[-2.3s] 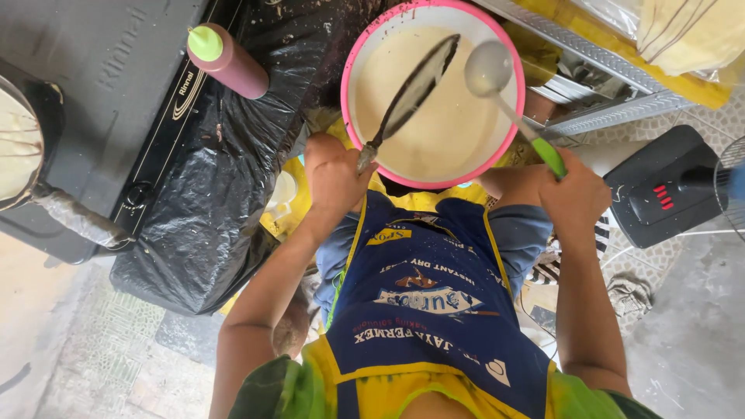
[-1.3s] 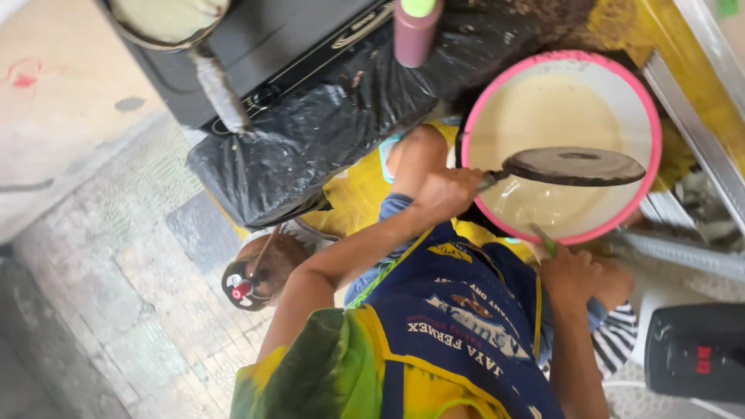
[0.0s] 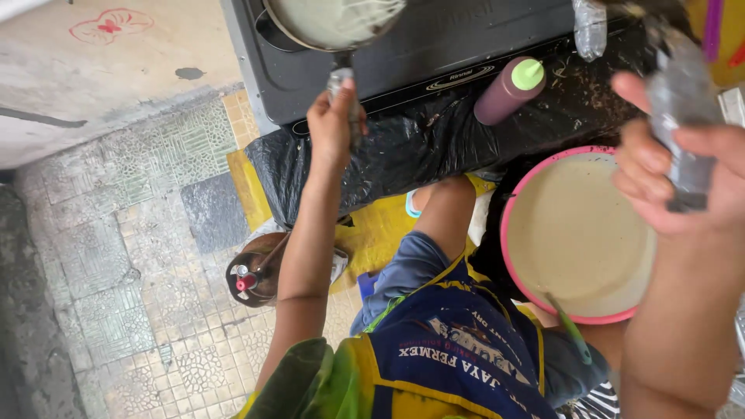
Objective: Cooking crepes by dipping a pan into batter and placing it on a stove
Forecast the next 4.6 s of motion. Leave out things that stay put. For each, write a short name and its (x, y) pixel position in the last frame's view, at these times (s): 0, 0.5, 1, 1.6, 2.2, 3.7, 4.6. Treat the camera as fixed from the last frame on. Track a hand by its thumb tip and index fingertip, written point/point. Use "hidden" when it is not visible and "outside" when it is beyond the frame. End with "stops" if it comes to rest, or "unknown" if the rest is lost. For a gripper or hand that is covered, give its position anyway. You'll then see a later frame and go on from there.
small black frying pan with wrapped handle: (334, 14) (298, 5) stops
small black frying pan with wrapped handle: (658, 17) outside outside outside (323, 101) (539, 154) (565, 218)
ladle with green handle: (563, 320) (563, 320) (563, 320) (563, 320) (563, 320) (563, 320) (598, 314)
chocolate sauce squeeze bottle with green cap: (509, 91) (509, 91) (509, 91) (509, 91) (510, 103) (683, 225) (510, 96)
left hand: (351, 84)/(353, 103) (294, 119)/(323, 111) (425, 186)/(441, 214) (586, 266)/(587, 251) (387, 251)/(378, 242) (484, 256)/(469, 269) (503, 258)/(472, 255)
right hand: (679, 139)/(617, 86) outside outside outside (478, 126)/(545, 93) (656, 218)/(714, 203) (607, 335)/(602, 339)

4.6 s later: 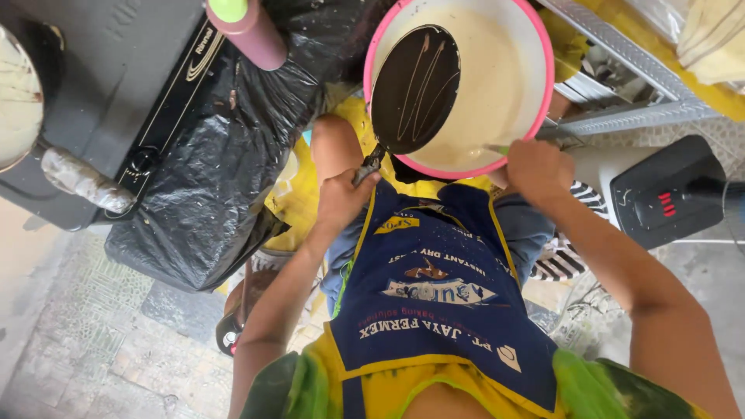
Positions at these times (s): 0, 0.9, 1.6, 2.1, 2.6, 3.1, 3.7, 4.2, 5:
small black frying pan with wrapped handle: (416, 88) (421, 60) (416, 19) (456, 93) (483, 92) (512, 58) (455, 55) (446, 54) (447, 50)
ladle with green handle: (498, 149) (495, 96) (509, 74) (522, 93) (568, 83) (514, 105) (555, 98) (541, 126) (558, 123)
left hand: (377, 174)/(356, 189) (389, 124)/(379, 154) (416, 126)/(422, 144) (434, 136)/(422, 155) (443, 175)/(438, 188) (463, 165)/(455, 174) (429, 139)/(413, 155) (405, 143)/(375, 150) (409, 138)/(386, 131)
right hand: (521, 159)/(522, 164) (565, 151)/(554, 117) (572, 145)/(569, 113) (556, 156)/(567, 128) (597, 165)/(609, 132) (564, 172)/(573, 148) (587, 173)/(604, 141) (571, 183)/(581, 155) (580, 176)/(589, 156)

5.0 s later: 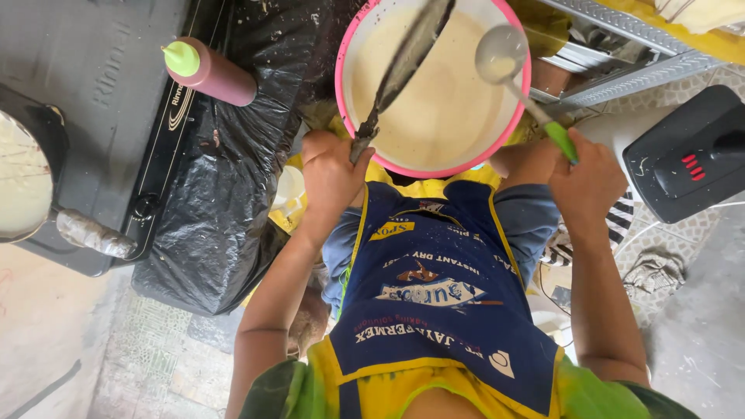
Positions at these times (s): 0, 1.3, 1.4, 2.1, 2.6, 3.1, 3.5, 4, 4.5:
small black frying pan with wrapped handle: (416, 49) outside outside outside outside outside outside hidden hidden
small black frying pan with wrapped handle: hidden outside outside outside outside outside (54, 114) (229, 127) (433, 103)
ladle with green handle: (530, 105) (491, 158) (491, 158) (491, 158) (491, 158) (491, 158) (491, 158) (491, 158) hidden
chocolate sauce squeeze bottle with green cap: (212, 72) (212, 72) (212, 72) (212, 72) (212, 72) (212, 72) (212, 72) (308, 71) (505, 160)
left hand: (371, 149)/(350, 144) (331, 76)/(338, 94) (278, 20)/(294, 41) outside (305, 62)/(357, 65) (460, 78)/(448, 43) (259, 206)/(246, 201) (284, 224)/(290, 242) (408, 190)/(403, 208)
right hand: (561, 155)/(568, 134) outside outside (618, 46)/(589, 34) (717, 22)/outside outside (271, 122)/(283, 109) (285, 83)/(293, 34) (468, 170)/(494, 127)

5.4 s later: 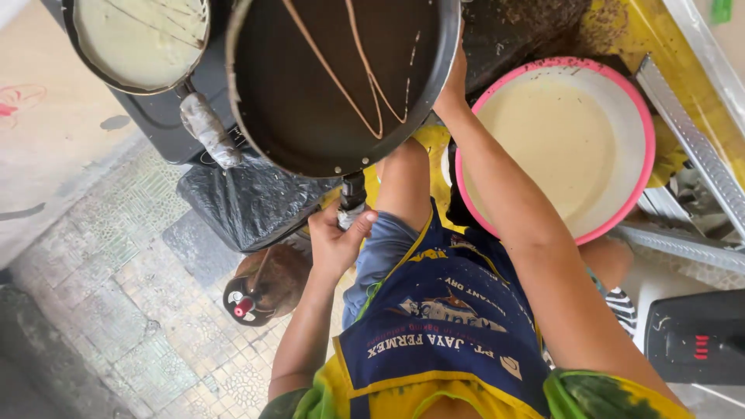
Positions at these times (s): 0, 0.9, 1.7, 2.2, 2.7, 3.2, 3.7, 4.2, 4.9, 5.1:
small black frying pan with wrapped handle: (343, 64) (539, 144) (574, 132) (552, 118) (600, 142) (605, 177) (622, 187) (606, 164) (602, 153) (585, 134)
ladle with green handle: hidden (586, 228) (610, 180) (644, 147) (609, 182) (644, 193) (684, 197) (657, 195) (658, 206) (675, 212)
left hand: (375, 212)/(365, 220) (462, 203)/(435, 198) (501, 169)/(475, 182) (479, 183)/(475, 199) (528, 184)/(510, 206) (518, 225)/(495, 227) (521, 247)/(506, 253) (512, 228)/(496, 234) (511, 220)/(495, 228) (496, 205)/(475, 205)
right hand: (443, 31)/(437, 14) (608, 244)/(607, 246) (666, 264)/(679, 228) (679, 236)/(704, 202) (650, 261)/(664, 235) (650, 271)/(677, 248) (687, 293)/(725, 256) (677, 289)/(709, 262) (685, 312)/(707, 277) (672, 300)/(709, 274)

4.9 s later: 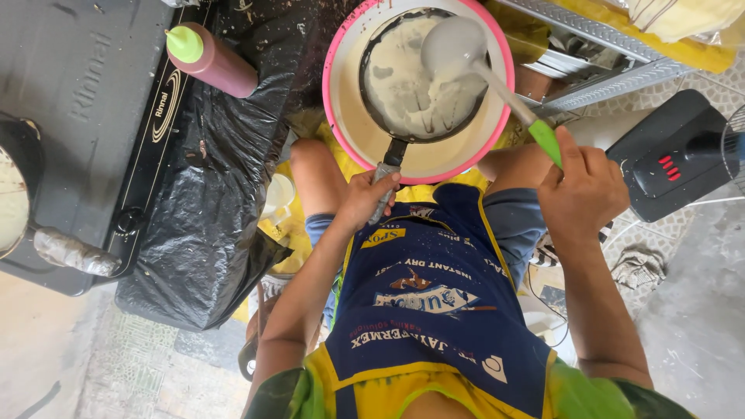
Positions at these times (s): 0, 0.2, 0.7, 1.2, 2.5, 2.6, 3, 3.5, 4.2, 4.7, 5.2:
small black frying pan with wrapped handle: (12, 200) (12, 200) (12, 200) (12, 200) (187, 39) (309, 15) outside outside (157, 111) (185, 183) (420, 138)
small black frying pan with wrapped handle: (424, 76) (404, 68) (422, 82) (416, 63) outside outside outside stops
ladle with green handle: (501, 90) (527, 83) (467, 150) (462, 167) (481, 173) stops
chocolate sauce squeeze bottle with green cap: (213, 61) (213, 61) (213, 61) (213, 61) (213, 61) (213, 61) (213, 61) (213, 61) (252, 66) (284, 70) (498, 160)
left hand: (398, 175)/(393, 188) (381, 169)/(367, 179) (356, 161)/(336, 161) (367, 164)/(350, 162) (48, 241)/(83, 234) (37, 258)/(81, 235) (254, 224)/(288, 230) (319, 183)/(341, 198) (328, 220)/(307, 204) (275, 258)/(288, 275) (407, 213)/(400, 230)
right hand: (571, 167)/(563, 129) (568, 160)/(579, 121) (499, 176)/(487, 159) (473, 182)/(470, 161) (364, 147)/(328, 144) (450, 149)/(411, 139) (688, 62)/(715, 46) (701, 33)/outside (332, 126)/(325, 129) (259, 71)/(270, 28) (455, 172)/(490, 132)

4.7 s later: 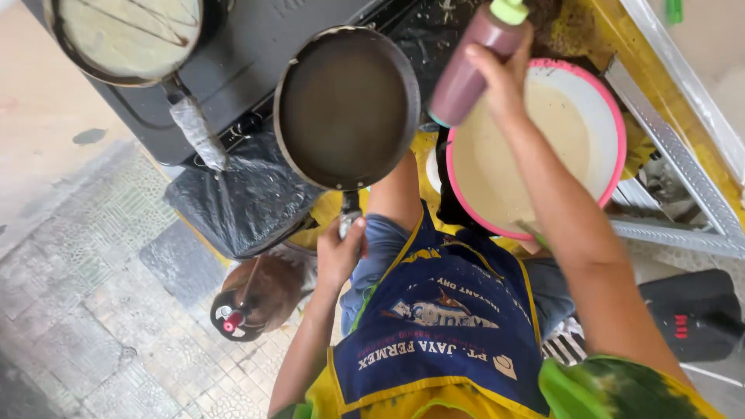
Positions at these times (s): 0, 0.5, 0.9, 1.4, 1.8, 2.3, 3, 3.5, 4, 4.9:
small black frying pan with wrapped handle: (347, 108) (547, 185) (549, 183) (299, 75) (436, 105) (501, 141) (526, 128) (512, 109) (564, 128) (579, 167)
ladle with green handle: (530, 232) (530, 232) hidden hidden hidden (589, 211) (595, 191) (621, 140) (594, 177) (649, 183)
chocolate sauce squeeze bottle with green cap: (477, 64) (607, 239) (622, 276) (466, 49) (407, 29) stops
left hand: (363, 218)/(362, 240) (490, 241)/(472, 253) (495, 239)/(476, 252) (373, 220)/(370, 220) (410, 222)/(396, 225) (457, 199)/(430, 196) (496, 174)/(468, 189) (477, 176)/(474, 191) (526, 180)/(512, 201) (526, 226)/(508, 232)
right hand: (462, 52)/(496, 24) (563, 230)/(607, 213) (577, 251)/(610, 237) (447, 60)/(498, 11) (468, 153)/(484, 129) (619, 231)/(620, 232) (654, 259)/(664, 228) (666, 224)/(685, 192) (639, 250)/(653, 226) (658, 259)/(686, 243)

